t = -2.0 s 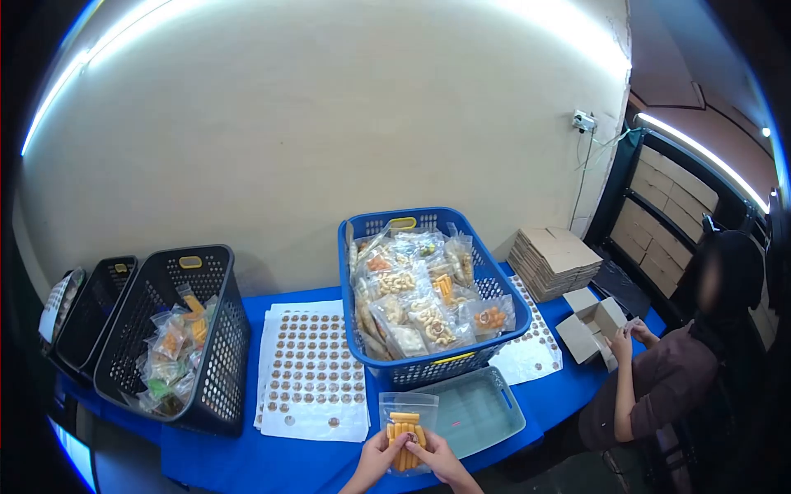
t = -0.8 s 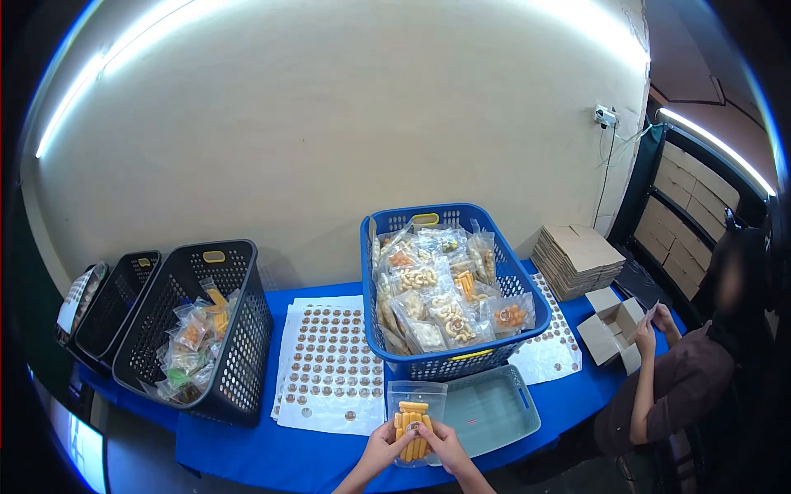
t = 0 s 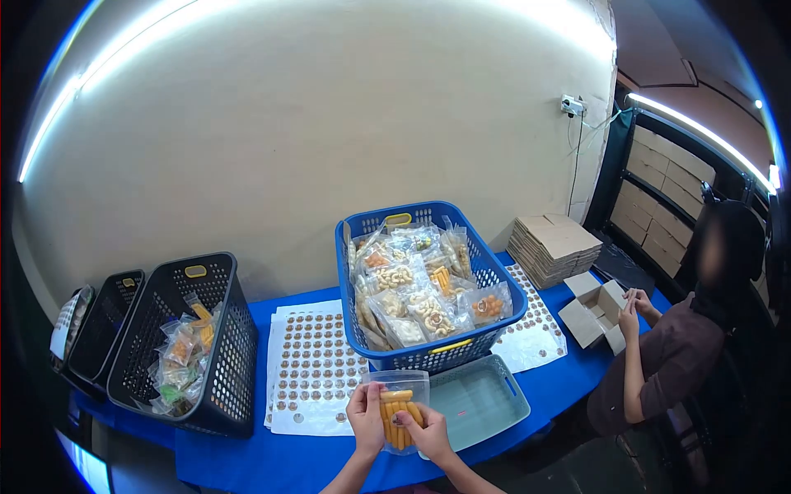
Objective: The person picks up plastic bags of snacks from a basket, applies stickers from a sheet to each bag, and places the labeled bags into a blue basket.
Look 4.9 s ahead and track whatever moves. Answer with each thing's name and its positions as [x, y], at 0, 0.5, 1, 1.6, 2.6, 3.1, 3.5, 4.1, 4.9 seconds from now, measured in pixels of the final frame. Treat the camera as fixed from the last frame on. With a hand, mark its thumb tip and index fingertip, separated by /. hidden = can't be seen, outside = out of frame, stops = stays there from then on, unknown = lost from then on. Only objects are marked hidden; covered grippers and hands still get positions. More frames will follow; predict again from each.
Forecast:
clear bag of yellow snack sticks: [399, 412] [387, 419] [366, 432] [343, 425] [384, 422] [308, 407] [335, 431] [368, 399] [466, 311]
left hand: [371, 385]/[384, 389] [354, 392]/[370, 397] [359, 408]/[365, 412] [330, 398]/[331, 403] [381, 415]/[379, 416] [280, 392]/[286, 400] [304, 408]/[313, 412] [377, 422]/[370, 407] [298, 434]/[305, 427]
right hand: [399, 414]/[399, 412] [383, 431]/[390, 421] [402, 431]/[405, 410] [367, 438]/[377, 438] [393, 423]/[401, 424] [375, 445]/[386, 445] [401, 453]/[399, 435] [380, 456]/[383, 420] [457, 354]/[479, 336]

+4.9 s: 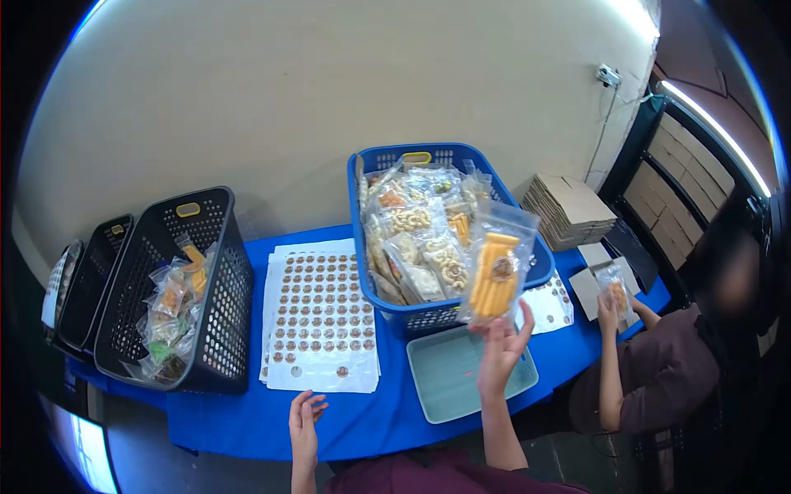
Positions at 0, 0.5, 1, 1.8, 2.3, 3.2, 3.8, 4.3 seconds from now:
clear bag of yellow snack sticks: [497, 268] [437, 288] stops
clear bag of orange snack balls: hidden [182, 350] [182, 350] [202, 358] [209, 352] [157, 345] [155, 360] [117, 352]
left hand: [304, 403]/[311, 393] [240, 386]/[244, 380] [114, 320]/[118, 316] [203, 366]/[205, 364] [207, 356]/[202, 341] [152, 346]/[159, 343] [157, 374]/[174, 358] [123, 366]/[134, 353]
right hand: [499, 320]/[521, 300] [390, 346]/[406, 323] [285, 371]/[299, 348] [274, 418]/[285, 402] [278, 427]/[290, 412] [227, 406]/[225, 389] [255, 393]/[255, 392] [286, 371]/[293, 356]

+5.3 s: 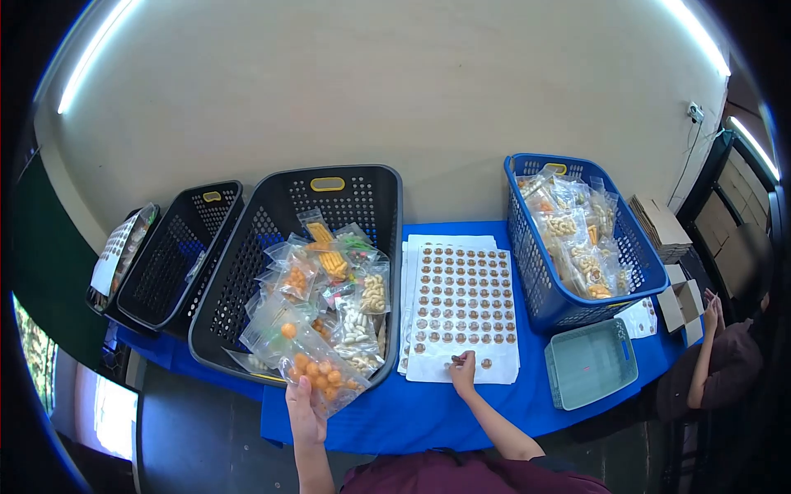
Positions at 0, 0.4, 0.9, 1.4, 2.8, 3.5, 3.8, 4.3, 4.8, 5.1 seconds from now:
clear bag of orange snack balls: [309, 363] [413, 363] [508, 348] [563, 359] [556, 369] [551, 371] [548, 372] [551, 371] [545, 371] [555, 372]
round brown logo sticker: [454, 362] [480, 367] [549, 342] [591, 333] [567, 366] [571, 369] [564, 372] [560, 371] [547, 373] [557, 374]
left hand: [299, 377]/[306, 357] [414, 383]/[417, 370] [509, 355]/[508, 351] [560, 361]/[563, 363] [559, 377]/[559, 375] [542, 373]/[551, 378] [539, 378]/[545, 381] [544, 379]/[546, 378] [544, 380]/[546, 378] [552, 382]/[552, 378]
right hand: [453, 366]/[461, 357] [481, 371]/[494, 362] [552, 342]/[554, 339] [581, 335]/[580, 326] [571, 368]/[578, 359] [575, 367]/[583, 355] [568, 372]/[577, 359] [564, 371]/[573, 360] [565, 367]/[575, 352] [568, 376]/[559, 367]

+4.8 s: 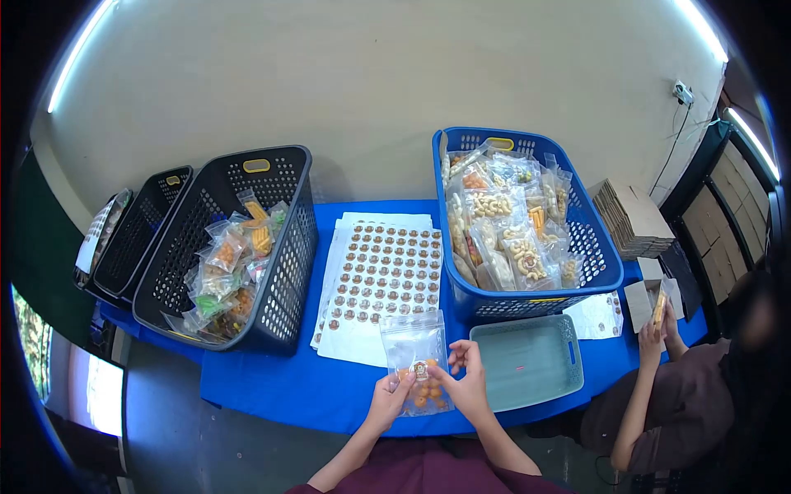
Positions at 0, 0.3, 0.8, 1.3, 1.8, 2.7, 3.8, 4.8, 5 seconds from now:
clear bag of orange snack balls: [418, 367] [424, 370] [424, 371] [412, 370] [402, 369] [430, 373] [424, 375] [401, 391] [395, 378]
round brown logo sticker: [420, 369] [427, 373] [426, 375] [413, 375] [403, 373] [432, 378] [427, 380] hidden hidden
left hand: [412, 377]/[421, 375] [420, 381]/[428, 376] [426, 386]/[429, 379] [409, 381]/[415, 376] [395, 376]/[404, 371] [428, 384]/[434, 378] [420, 377]/[428, 378] [415, 369]/[414, 369] [402, 358]/[400, 360]
right hand: [431, 367]/[451, 352] [433, 378]/[430, 366] [428, 377]/[427, 368] [418, 368]/[415, 365] [408, 364]/[405, 364] [435, 377]/[434, 370] [428, 387]/[429, 374] [428, 381]/[430, 380] [425, 385]/[426, 383]

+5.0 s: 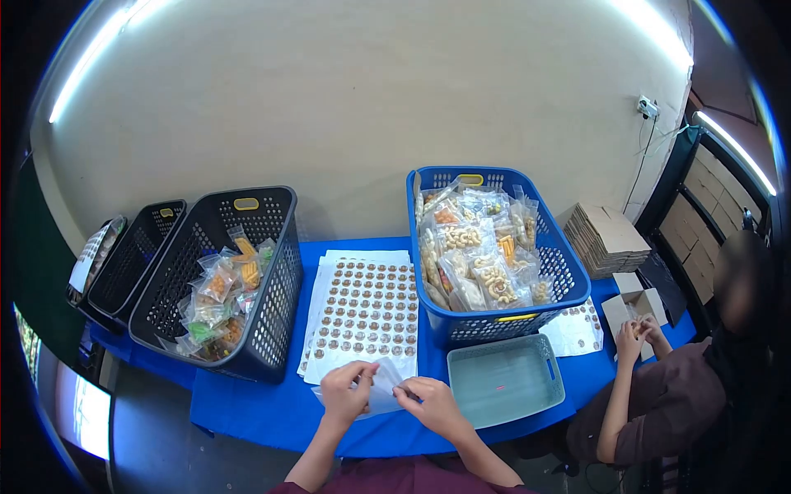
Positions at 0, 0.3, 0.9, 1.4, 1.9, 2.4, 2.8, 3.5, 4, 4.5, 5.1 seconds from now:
clear bag of orange snack balls: [373, 391] [374, 384] [407, 371] [409, 398] [291, 356] [426, 362] [381, 356] [519, 286] [519, 286] [519, 286] hidden
left hand: [377, 370]/[376, 372] [371, 359]/[369, 365] [434, 400]/[429, 376] [414, 386]/[414, 387] [264, 328]/[280, 342] [374, 355]/[375, 344] [387, 369]/[396, 362] [336, 387]/[344, 381] [262, 360]/[268, 353] [179, 277]/[185, 271] [219, 298]/[222, 281]
right hand: [399, 393]/[401, 393] [406, 399]/[408, 395] [432, 385]/[427, 386] [419, 397]/[430, 393] [411, 418]/[420, 421] [428, 393]/[428, 376] [412, 401]/[434, 362] [532, 289]/[512, 289] [390, 404]/[386, 408] [357, 403]/[369, 390] [363, 444]/[381, 439]

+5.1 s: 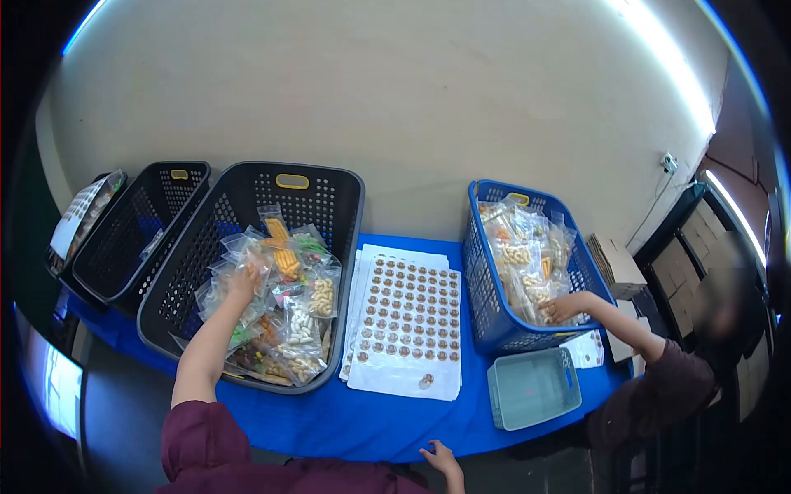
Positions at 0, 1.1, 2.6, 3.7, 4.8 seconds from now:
clear bag of orange snack balls: [253, 266] [411, 384] [245, 351] [479, 381] [513, 389]
round brown logo sticker: [362, 357] [362, 357] [362, 367] [489, 384] [510, 392]
left hand: [254, 290]/[258, 269] [378, 404]/[376, 387] [253, 382]/[254, 359] [474, 388]/[473, 381] [509, 402]/[504, 395]
right hand: [418, 450]/[430, 443] [412, 412]/[402, 410] [365, 385]/[361, 370] [499, 382]/[505, 368] [517, 386]/[513, 386]

